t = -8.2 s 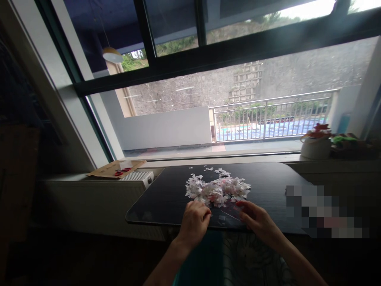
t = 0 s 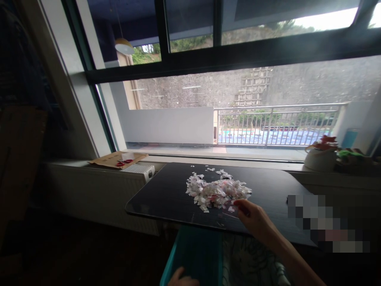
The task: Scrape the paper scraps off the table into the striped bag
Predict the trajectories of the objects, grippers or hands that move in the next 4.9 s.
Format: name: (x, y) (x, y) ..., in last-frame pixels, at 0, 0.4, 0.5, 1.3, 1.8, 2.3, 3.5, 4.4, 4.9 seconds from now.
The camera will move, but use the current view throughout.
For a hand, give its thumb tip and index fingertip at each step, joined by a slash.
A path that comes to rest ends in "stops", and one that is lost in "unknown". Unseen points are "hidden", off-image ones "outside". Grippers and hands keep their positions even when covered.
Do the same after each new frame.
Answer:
pink transparent protractor: (230, 207) (225, 209) (225, 210) (216, 205) (217, 206) (213, 214) (248, 227) hidden hidden
right hand: (238, 211)/(233, 206) (233, 213)/(228, 209) (232, 215)/(227, 210) (224, 213)/(219, 208) (224, 211)/(219, 206) (222, 215)/(216, 210) (259, 230)/(253, 226) unknown

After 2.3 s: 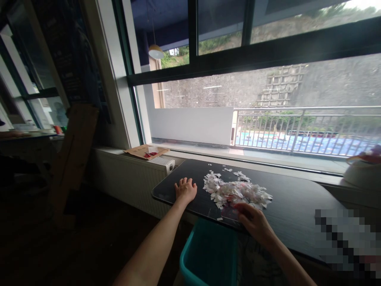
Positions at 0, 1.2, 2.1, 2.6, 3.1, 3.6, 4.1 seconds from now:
pink transparent protractor: (229, 211) (266, 231) hidden hidden (289, 250) (260, 205) (259, 211)
right hand: (238, 214)/(232, 209) (279, 237)/(271, 232) unknown

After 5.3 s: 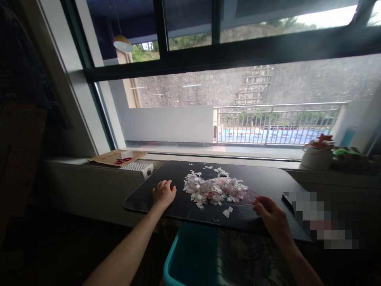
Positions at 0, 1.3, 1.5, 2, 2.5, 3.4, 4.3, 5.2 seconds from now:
pink transparent protractor: (245, 199) (245, 200) (243, 201) (239, 201) (244, 211) (239, 210) (248, 217) (245, 194)
left hand: (173, 186)/(173, 183) (219, 212)/(225, 213) (204, 195)/(211, 193) (182, 190)/(185, 184) (184, 192)/(186, 184) (184, 193)/(186, 184) (185, 189)/(186, 184) (185, 190)/(186, 184)
right hand: (254, 202)/(255, 200) (255, 202)/(254, 201) (253, 202)/(252, 200) (249, 204)/(250, 203) (252, 212)/(254, 211) (247, 213)/(248, 211) (258, 223)/(260, 220) (254, 196)/(254, 196)

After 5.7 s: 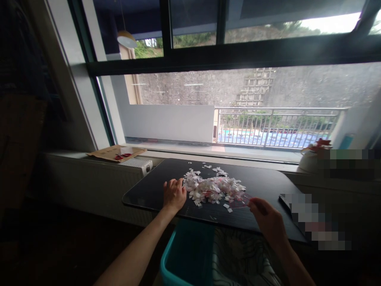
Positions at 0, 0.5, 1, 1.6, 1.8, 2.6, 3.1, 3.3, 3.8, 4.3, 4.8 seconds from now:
pink transparent protractor: (240, 202) (244, 205) (250, 213) (249, 212) (248, 212) (242, 214) (235, 194) (238, 193) (234, 198) (242, 198) (236, 196)
right hand: (249, 203)/(248, 201) (255, 208)/(254, 207) (261, 214)/(260, 213) (261, 215)/(260, 214) (261, 216)/(260, 214) (254, 213)/(253, 213) (245, 196)/(244, 196) (244, 195)/(243, 195) (244, 199)/(243, 198) (252, 201)/(251, 200) (246, 198)/(245, 197)

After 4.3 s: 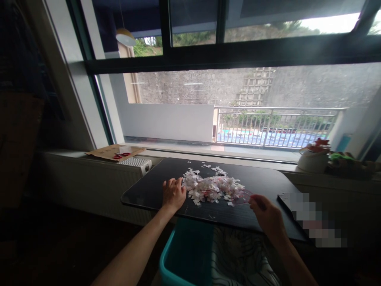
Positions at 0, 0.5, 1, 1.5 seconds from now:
left hand: (183, 187)/(183, 181) (184, 186)/(184, 181) (197, 191)/(200, 189) (192, 184)/(195, 182)

